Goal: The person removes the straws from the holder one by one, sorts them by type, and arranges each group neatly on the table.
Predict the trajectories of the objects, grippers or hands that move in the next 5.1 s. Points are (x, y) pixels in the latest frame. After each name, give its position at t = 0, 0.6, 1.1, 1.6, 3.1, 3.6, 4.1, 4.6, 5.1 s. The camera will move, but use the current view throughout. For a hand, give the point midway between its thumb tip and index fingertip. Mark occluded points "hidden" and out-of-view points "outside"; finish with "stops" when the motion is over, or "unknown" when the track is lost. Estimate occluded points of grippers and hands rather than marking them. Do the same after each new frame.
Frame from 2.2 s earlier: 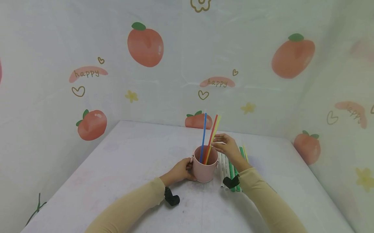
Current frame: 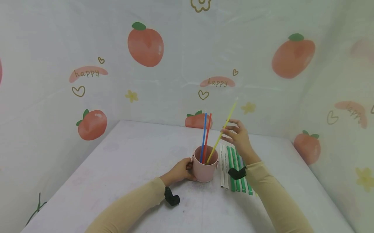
yellow straw: (223, 131) (239, 123) (254, 121) (257, 134) (256, 168) stops
right hand: (224, 125) (244, 116) (258, 116) (259, 127) (255, 158) (253, 161) stops

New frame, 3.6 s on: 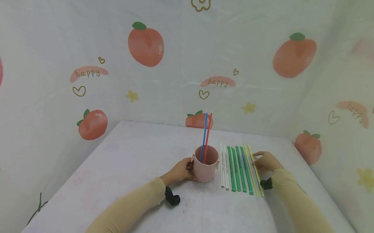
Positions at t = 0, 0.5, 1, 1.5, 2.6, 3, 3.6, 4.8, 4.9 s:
right hand: (254, 161) (253, 162) (253, 162) (252, 162) (252, 162) (251, 162) (251, 162) (248, 147) (246, 143)

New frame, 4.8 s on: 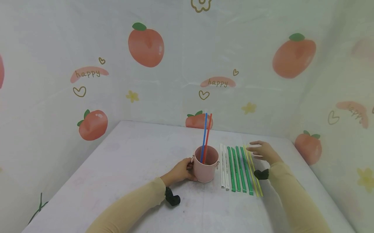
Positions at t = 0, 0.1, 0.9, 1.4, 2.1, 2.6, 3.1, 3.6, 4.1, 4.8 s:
red straw: (207, 139) (207, 139) (207, 139) (207, 139) (207, 140) (207, 140) (211, 137) (217, 133) (227, 127) (250, 122)
right hand: (248, 147) (245, 143) (223, 129) (211, 134) (205, 139) (205, 141) (208, 138) (216, 129) (229, 121) (251, 117)

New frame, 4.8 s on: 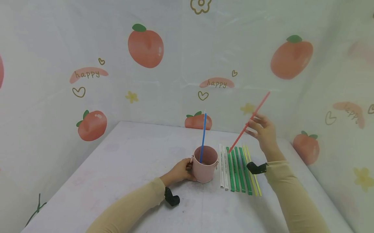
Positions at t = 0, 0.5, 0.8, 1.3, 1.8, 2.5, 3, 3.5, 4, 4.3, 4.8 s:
red straw: (249, 122) (249, 134) (251, 142) (258, 154) (260, 162) (257, 169) stops
right hand: (250, 118) (251, 128) (253, 133) (258, 144) (261, 154) (255, 161) stops

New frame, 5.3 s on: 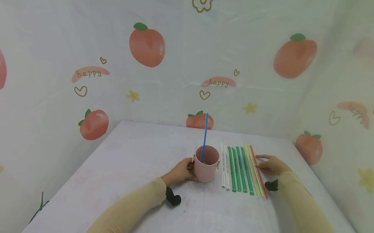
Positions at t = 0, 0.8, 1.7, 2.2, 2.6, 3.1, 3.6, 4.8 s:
blue straw: (205, 138) (205, 138) (205, 138) (205, 138) (205, 138) (205, 138) (210, 137) (250, 120)

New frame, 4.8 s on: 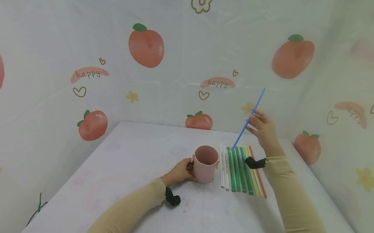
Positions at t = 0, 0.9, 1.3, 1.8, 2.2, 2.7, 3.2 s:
blue straw: (248, 120) (257, 144) (260, 155) (263, 165) (264, 169) stops
right hand: (250, 114) (257, 133) (259, 145) (262, 158) (262, 162) stops

